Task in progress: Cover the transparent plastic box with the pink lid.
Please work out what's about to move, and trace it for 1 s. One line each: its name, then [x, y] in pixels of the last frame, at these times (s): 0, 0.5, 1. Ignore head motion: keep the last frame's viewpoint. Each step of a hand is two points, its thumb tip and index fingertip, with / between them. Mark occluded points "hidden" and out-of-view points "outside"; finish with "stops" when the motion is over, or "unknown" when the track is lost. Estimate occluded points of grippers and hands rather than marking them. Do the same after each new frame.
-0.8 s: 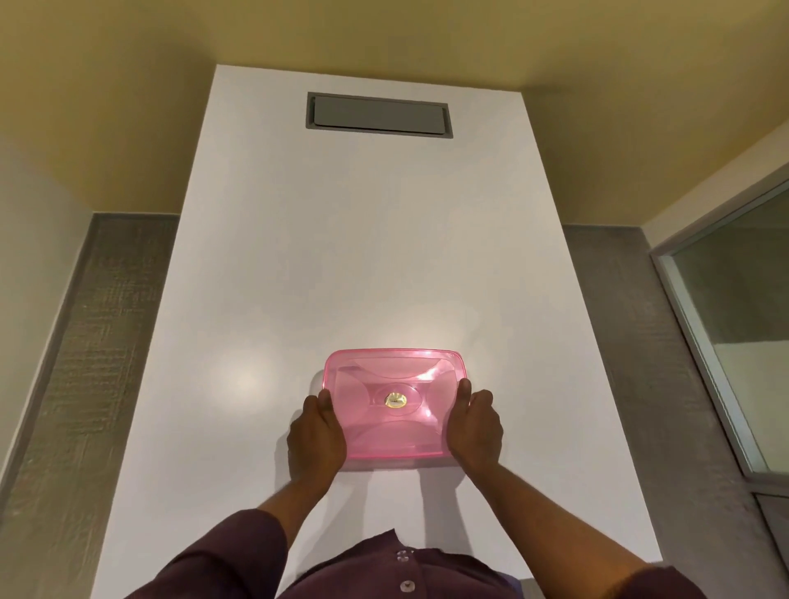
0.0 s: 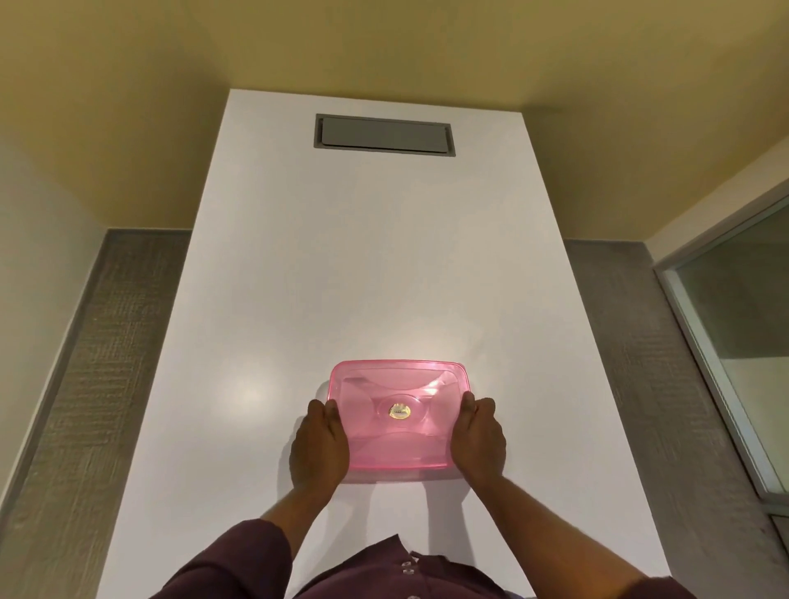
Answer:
transparent plastic box with pink lid: [399, 415] [401, 393] [399, 354]
left hand: [327, 403]/[329, 423] [326, 381]/[331, 375] [328, 340]/[332, 339]
right hand: [472, 397]/[474, 419] [473, 379]/[471, 391] [465, 346]/[463, 357]

